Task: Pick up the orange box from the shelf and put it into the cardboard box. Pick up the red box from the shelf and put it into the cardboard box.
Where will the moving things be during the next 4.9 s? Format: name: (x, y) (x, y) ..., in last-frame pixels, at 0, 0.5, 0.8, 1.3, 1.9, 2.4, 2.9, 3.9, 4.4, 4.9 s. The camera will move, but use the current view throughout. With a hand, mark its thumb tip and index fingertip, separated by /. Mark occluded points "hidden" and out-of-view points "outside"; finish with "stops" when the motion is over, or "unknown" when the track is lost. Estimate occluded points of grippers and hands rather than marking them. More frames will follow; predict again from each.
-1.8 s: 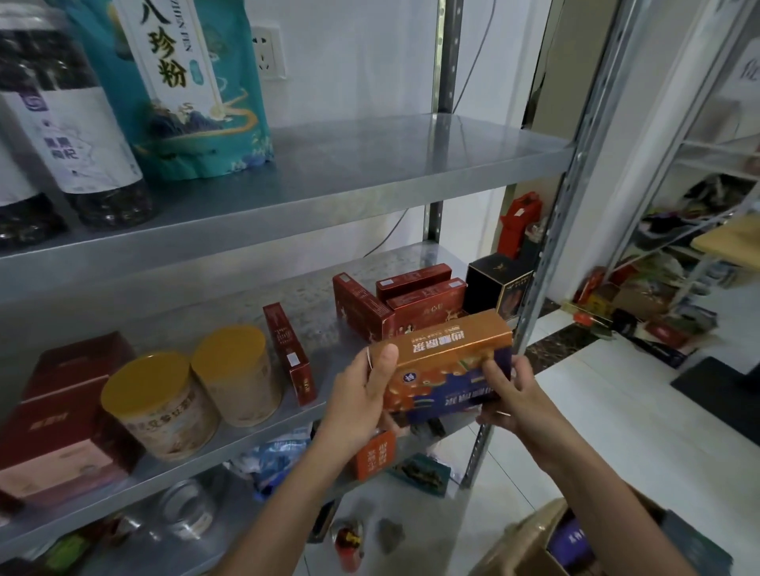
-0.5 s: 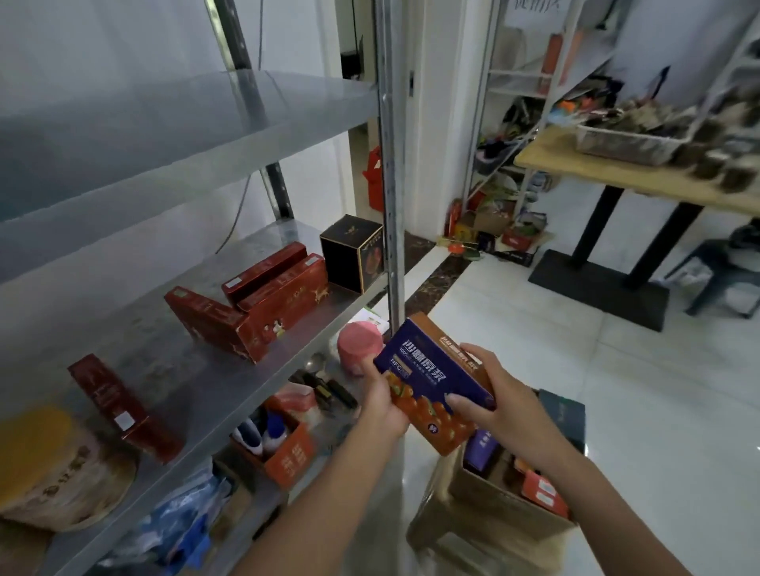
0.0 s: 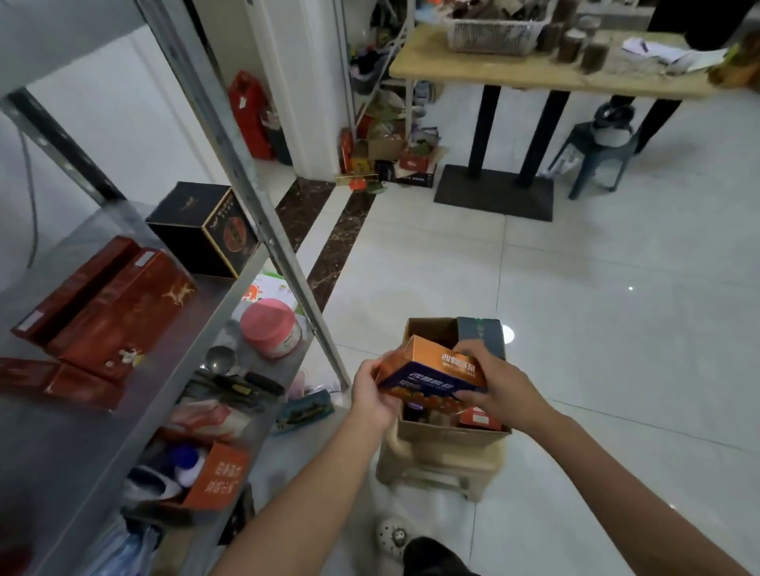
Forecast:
orange and blue box: (430, 375) (428, 379) (433, 386) (432, 371) (447, 372) (447, 368) (440, 368) (432, 459) hidden hidden
left hand: (385, 365)/(398, 357) (392, 347)/(388, 358) (410, 367)/(402, 353) (416, 348)/(418, 331) (449, 352)/(459, 325) (419, 380)/(410, 344) (417, 383)/(412, 344) (62, 559)/outside outside outside
right hand: (451, 394)/(450, 352) (450, 407)/(448, 378) (440, 421)/(447, 393) (421, 406)/(437, 393) (428, 408)/(457, 366) (426, 404)/(466, 374) (423, 401)/(450, 363) (104, 511)/(140, 417) (58, 429)/(81, 395) (72, 405)/(55, 390)

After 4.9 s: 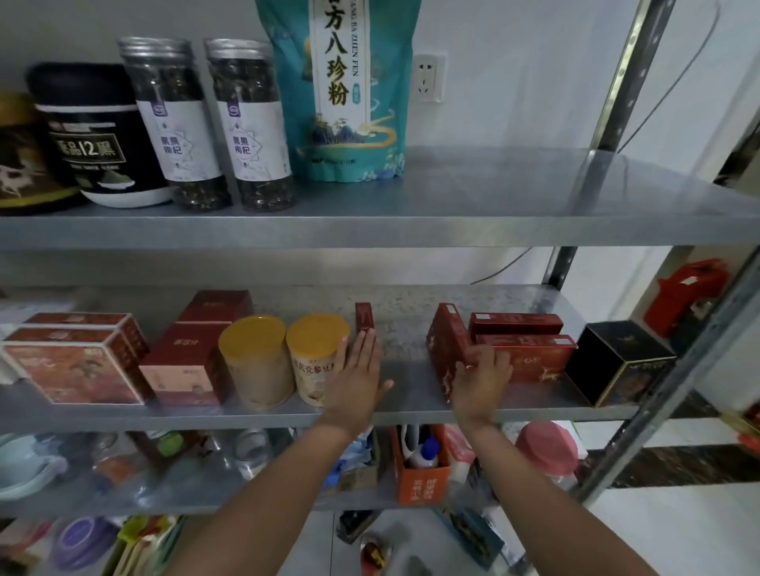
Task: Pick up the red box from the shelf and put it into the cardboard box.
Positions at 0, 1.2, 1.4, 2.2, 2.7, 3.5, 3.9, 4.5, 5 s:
flat red box with gold deer: (449, 347) (487, 373) (483, 377) (488, 366) (475, 368) (499, 396) (521, 401) (614, 526) outside
left hand: (391, 371)/(376, 331) (473, 378)/(438, 344) (473, 399)/(455, 381) (472, 405)/(471, 365) (441, 331)/(440, 334) (473, 406)/(475, 417) (458, 354)/(486, 395) (553, 500)/(579, 512) outside
right hand: (461, 371)/(468, 358) (500, 360)/(491, 361) (495, 358)/(489, 364) (500, 362)/(492, 369) (509, 384)/(507, 349) (542, 394)/(556, 339) (529, 428)/(539, 413) (617, 510)/(672, 501) outside

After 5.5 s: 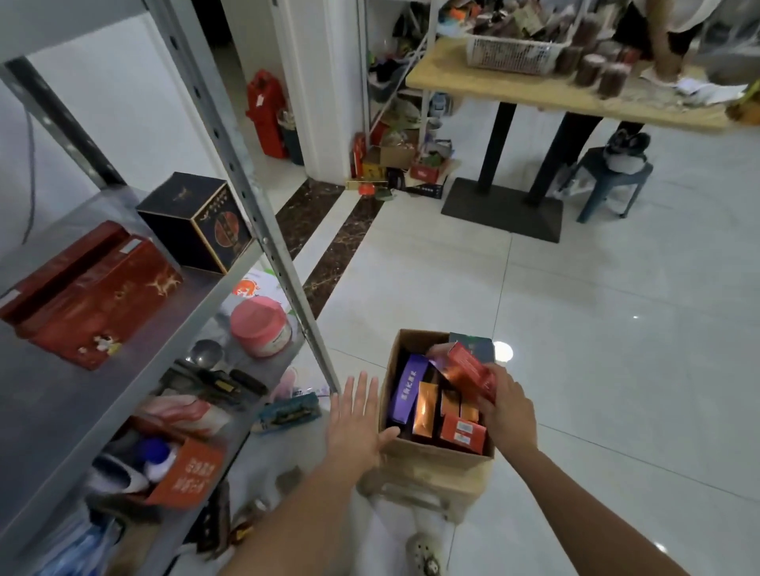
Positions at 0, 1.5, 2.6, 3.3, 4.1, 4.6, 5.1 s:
flat red box with gold deer: (464, 371) (456, 393) (397, 360) (361, 424) stops
flat red box with gold deer: (104, 303) (104, 303) (104, 303) (104, 303) (104, 303) (105, 310) (67, 331)
left hand: (397, 421)/(372, 373) (425, 395)/(392, 363) (376, 435)/(375, 370) (314, 402)/(268, 347) (122, 428)/(12, 423) (130, 446)/(29, 438) (61, 405)/outside
right hand: (478, 397)/(480, 372) (469, 406)/(479, 385) (401, 388)/(407, 352) (342, 361)/(354, 324) (155, 334)/(111, 281) (165, 323)/(109, 278) (110, 319)/(87, 301)

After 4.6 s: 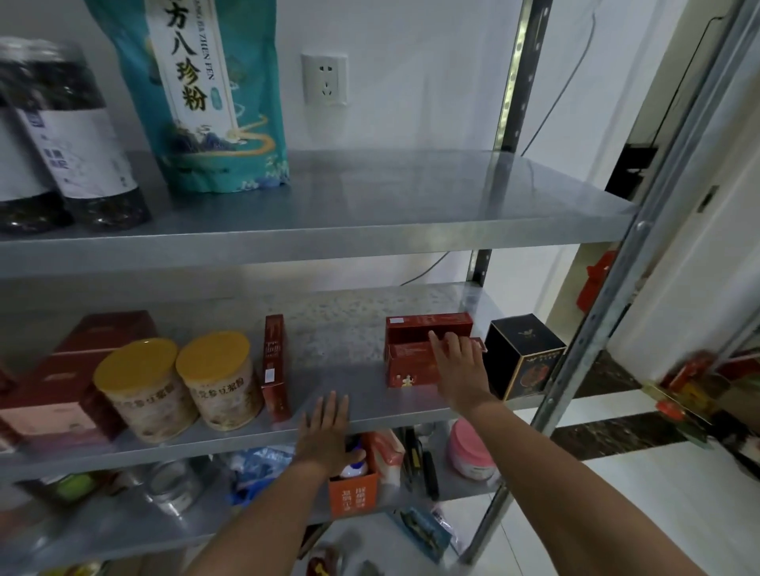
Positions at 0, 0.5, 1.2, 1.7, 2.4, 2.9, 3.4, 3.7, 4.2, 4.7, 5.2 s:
flat red box with gold deer: (425, 363) (410, 362) (390, 386) (415, 380) (402, 366) (412, 379) (405, 379) (411, 382) (416, 380) (423, 402) (426, 415)
left hand: (363, 448)/(340, 391) (371, 397)/(337, 364) (331, 331)/(332, 372) (366, 361)/(368, 335) (351, 349)/(354, 366) (353, 355)/(360, 355) (343, 354)/(334, 340) (378, 378)/(357, 353) (370, 359)/(367, 351) (369, 351)/(383, 389) (376, 378)/(380, 393)
right hand: (443, 398)/(441, 346) (427, 374)/(426, 355) (418, 383)/(413, 373) (464, 379)/(454, 389) (457, 397)/(464, 357) (460, 399)/(458, 387) (419, 442)/(463, 356) (431, 426)/(455, 365) (449, 396)/(452, 426) (441, 403)/(454, 390) (454, 386)/(455, 400)

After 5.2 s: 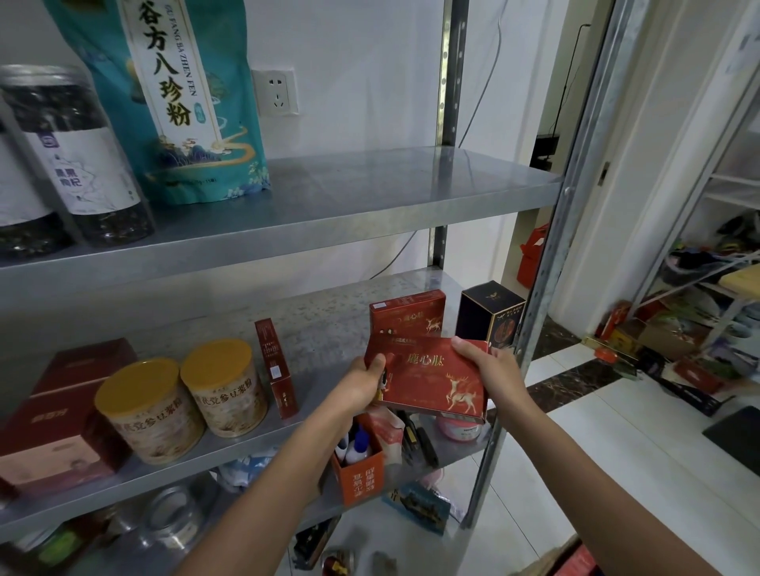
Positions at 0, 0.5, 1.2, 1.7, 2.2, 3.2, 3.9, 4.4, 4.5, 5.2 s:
flat red box with gold deer: (427, 375) (465, 390) (590, 489) outside outside outside outside outside outside hidden
left hand: (382, 348)/(386, 363) (402, 344)/(419, 366) (547, 456)/(538, 462) outside outside/(566, 569) outside/(568, 567) outside/(561, 555) (469, 478)/(434, 421) (448, 455)/(411, 401) (373, 393)/(341, 358)
right hand: (452, 339)/(453, 352) (495, 372)/(488, 387) (694, 521)/(610, 512) outside outside outside outside (572, 542)/(553, 479) (523, 485)/(526, 443) (423, 377)/(430, 345)

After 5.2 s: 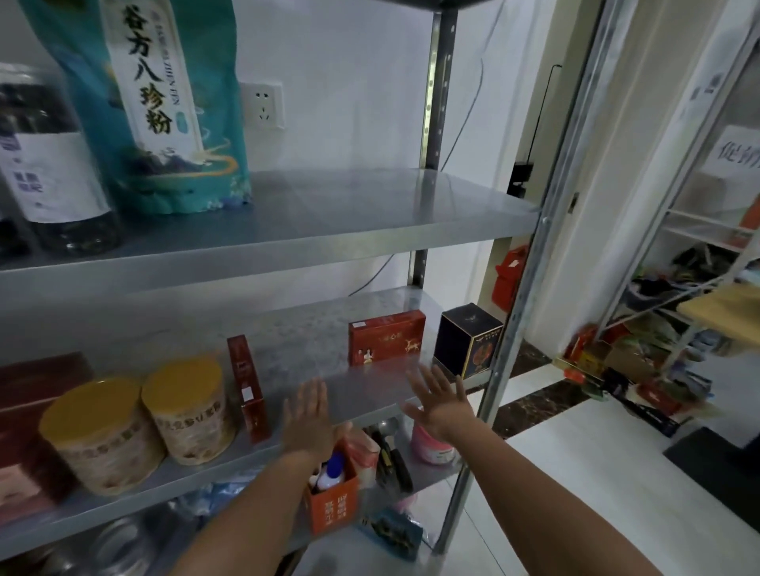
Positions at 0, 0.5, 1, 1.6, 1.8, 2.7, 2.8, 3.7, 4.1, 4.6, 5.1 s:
flat red box with gold deer: (386, 337) (386, 337) (378, 346) (376, 364) (378, 364) (375, 351) (359, 342) (402, 350) (407, 348) (414, 360) (403, 352)
left hand: (349, 416)/(318, 378) (352, 391)/(312, 373) (357, 386)/(313, 373) (326, 339)/(337, 355) (323, 346)/(332, 364) (359, 372)/(364, 339) (356, 359)/(347, 337) (365, 344)/(364, 326) (379, 338)/(349, 298) (381, 376)/(388, 337) (408, 405)/(425, 354)
right hand: (401, 400)/(409, 366) (396, 386)/(402, 337) (402, 335)/(395, 319) (392, 333)/(387, 350) (404, 336)/(394, 351) (412, 325)/(391, 341) (402, 345)/(394, 329) (438, 361)/(441, 321) (452, 343)/(449, 342) (454, 349)/(443, 355) (438, 352)/(450, 354)

